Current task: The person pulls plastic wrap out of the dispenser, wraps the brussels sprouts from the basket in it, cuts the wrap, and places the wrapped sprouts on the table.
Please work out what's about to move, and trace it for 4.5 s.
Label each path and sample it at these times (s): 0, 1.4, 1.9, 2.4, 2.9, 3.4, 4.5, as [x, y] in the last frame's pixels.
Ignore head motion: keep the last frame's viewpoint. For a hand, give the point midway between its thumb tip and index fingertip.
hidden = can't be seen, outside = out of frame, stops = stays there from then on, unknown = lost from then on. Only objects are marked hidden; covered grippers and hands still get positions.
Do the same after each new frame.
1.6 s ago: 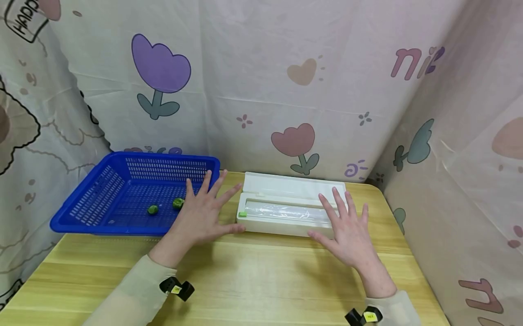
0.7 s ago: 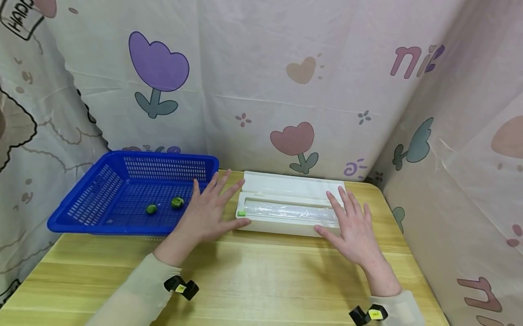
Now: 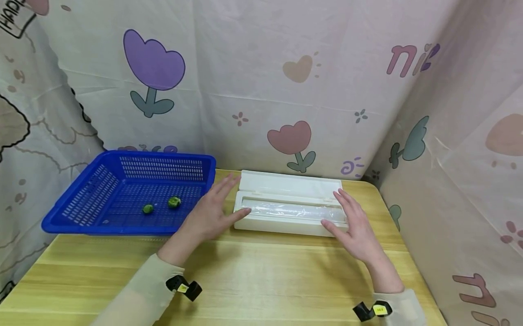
left hand: [240, 193] [244, 199] [246, 200] [249, 201] [250, 205] [250, 208] [247, 205]
right hand: [325, 208] [336, 208] stops

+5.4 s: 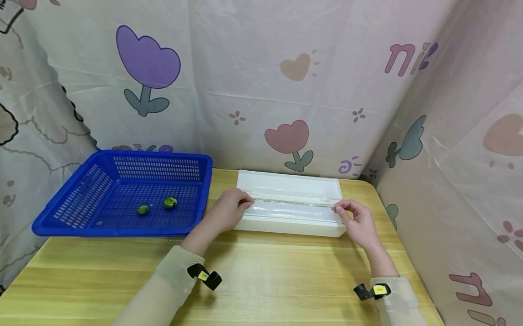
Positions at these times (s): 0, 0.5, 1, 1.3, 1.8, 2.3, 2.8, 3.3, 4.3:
clear plastic wrap sheet: [293, 208] [293, 206] [295, 205] [294, 204] [294, 204] [295, 202] [295, 201] [296, 199] [298, 196]
left hand: [247, 206] [247, 200] [250, 199] [250, 200] [248, 196] [248, 193] [248, 189] [248, 187] [249, 180]
right hand: [333, 209] [334, 207] [333, 205] [332, 206] [334, 203] [336, 200] [338, 198] [341, 196] [349, 190]

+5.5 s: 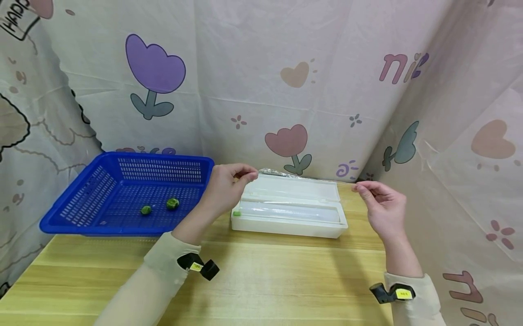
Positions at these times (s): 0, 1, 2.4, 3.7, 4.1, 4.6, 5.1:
clear plastic wrap sheet: [300, 193] [302, 194] [301, 219] [289, 257] [286, 260] stops
left hand: [252, 175] [252, 176] [246, 218] [236, 282] stops
right hand: [356, 187] [366, 190] [372, 230] [333, 287] [326, 294] stops

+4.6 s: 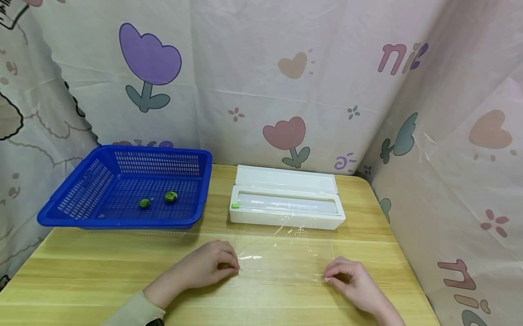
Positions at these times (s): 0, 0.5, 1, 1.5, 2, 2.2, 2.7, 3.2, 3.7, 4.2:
left hand: [232, 276] [231, 276] [231, 279] [231, 280] [230, 278] [228, 273] [208, 241] [176, 201] [164, 186] [159, 188]

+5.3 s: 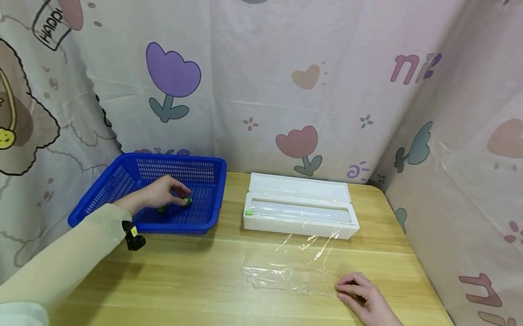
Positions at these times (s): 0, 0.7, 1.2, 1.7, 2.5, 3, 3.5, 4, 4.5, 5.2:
larger green brussels sprout: [186, 201] [185, 198] [186, 195] [186, 191] [185, 187] [200, 194] [218, 204] [239, 216] [263, 230] [288, 256]
left hand: [180, 200] [179, 200] [181, 198] [180, 193] [178, 190] [194, 197] [213, 207] [235, 219] [260, 234] [287, 263]

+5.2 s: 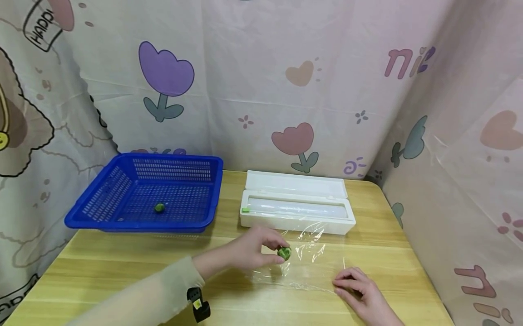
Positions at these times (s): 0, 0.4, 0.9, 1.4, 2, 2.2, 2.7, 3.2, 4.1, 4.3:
larger green brussels sprout: [284, 253] [290, 261] [293, 265] [293, 269] stops
left hand: [283, 260] [289, 267] [293, 271] [292, 275] [293, 275] [293, 275] [291, 272] [273, 262] [253, 283] [252, 284]

